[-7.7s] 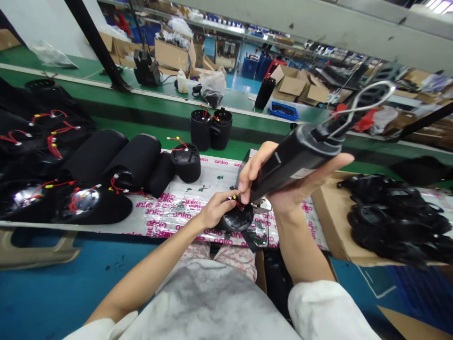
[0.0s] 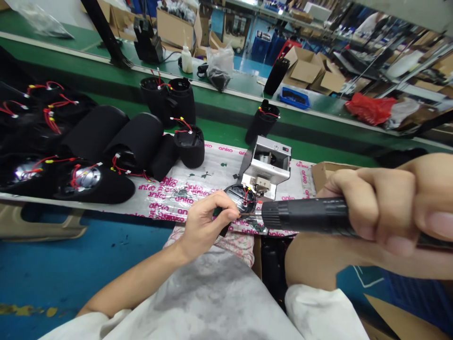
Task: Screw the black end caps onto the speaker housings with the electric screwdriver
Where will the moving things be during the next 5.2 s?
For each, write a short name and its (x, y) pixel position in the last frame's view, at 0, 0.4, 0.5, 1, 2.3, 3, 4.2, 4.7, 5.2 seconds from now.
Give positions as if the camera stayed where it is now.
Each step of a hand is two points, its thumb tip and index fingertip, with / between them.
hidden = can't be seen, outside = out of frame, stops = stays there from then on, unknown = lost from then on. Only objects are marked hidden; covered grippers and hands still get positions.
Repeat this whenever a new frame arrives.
black electric screwdriver: hidden (347, 216) (351, 214) (334, 205) (319, 220) (336, 204) hidden (308, 215) (287, 221)
black speaker housing with end cap and wires: (239, 201) (239, 201) (239, 203) (236, 204) (238, 204) (237, 203) (232, 203) (232, 202) (226, 202)
left hand: (237, 212)/(235, 218) (245, 230)/(245, 209) (251, 244)/(240, 184) (244, 226)/(236, 181) (245, 225)/(238, 183) (247, 224)/(238, 184) (229, 220)/(223, 212) (229, 221)/(224, 212) (229, 221)/(227, 211)

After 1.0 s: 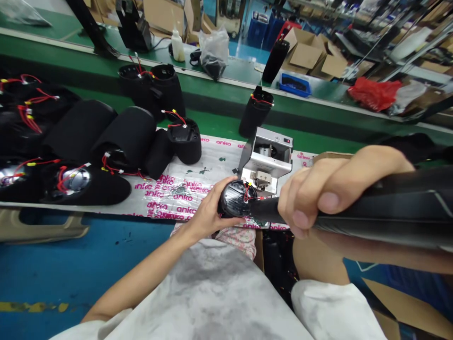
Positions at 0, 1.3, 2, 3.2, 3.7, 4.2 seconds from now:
black electric screwdriver: (357, 212) (334, 226) (358, 208) hidden (322, 222) (298, 233)
black speaker housing with end cap and wires: (236, 200) (238, 201) (237, 200) (232, 200) (232, 199) (226, 199)
left hand: (246, 223)/(235, 177) (247, 222)/(238, 179) (248, 221)/(237, 179) (230, 218)/(222, 210) (230, 218)/(224, 210) (229, 219)/(227, 208)
right hand: (375, 207)/(323, 220) (304, 226)/(277, 247) (336, 215)/(282, 230) unknown

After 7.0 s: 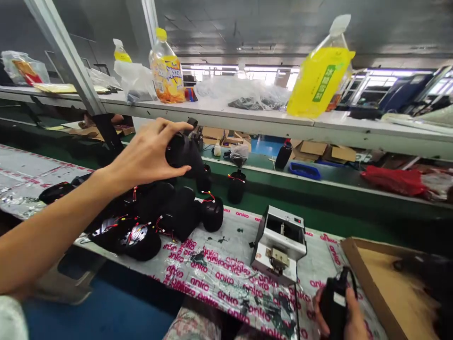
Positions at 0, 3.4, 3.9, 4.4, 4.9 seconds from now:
black electric screwdriver: (334, 304) hidden hidden hidden (281, 262)
black speaker housing with end cap and wires: (184, 153) (185, 181) stops
left hand: (189, 164)/(192, 128) (259, 268)/(274, 288) (242, 272)/(258, 265) (246, 268)/(263, 269) (246, 268)/(263, 268)

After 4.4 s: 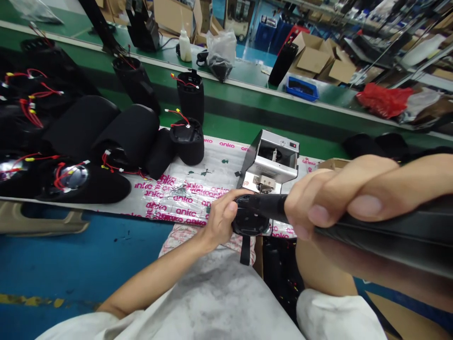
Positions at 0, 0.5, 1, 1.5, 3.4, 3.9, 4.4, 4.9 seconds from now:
black electric screwdriver: hidden (350, 222) (338, 193) (329, 172) hidden (405, 222) (412, 219) (420, 215)
left hand: (236, 200)/(252, 197) (235, 201)/(253, 196) (235, 201)/(252, 198) (232, 204)/(248, 212) (257, 235)/(267, 227) (257, 239)/(266, 225) (256, 195)/(265, 206) (254, 197)/(264, 209)

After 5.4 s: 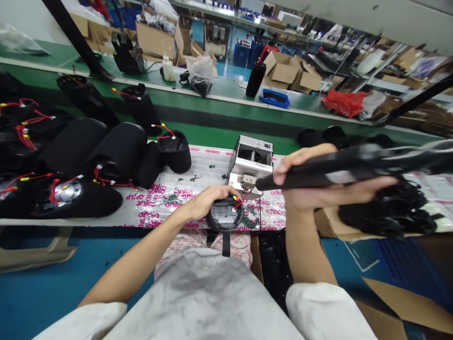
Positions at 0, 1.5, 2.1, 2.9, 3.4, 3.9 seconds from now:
black electric screwdriver: (329, 171) (275, 208) (267, 223) (298, 176) (298, 167) hidden
black speaker housing with end cap and wires: (226, 212) (224, 219) (225, 221) (218, 207) stops
left hand: (229, 194)/(239, 203) (226, 199)/(235, 206) (226, 200)/(235, 207) (217, 190)/(228, 195) stops
right hand: (409, 170)/(300, 168) (297, 198)/(274, 226) (254, 224)/(262, 252) (296, 187)/(256, 173) (330, 152)/(278, 162) unknown

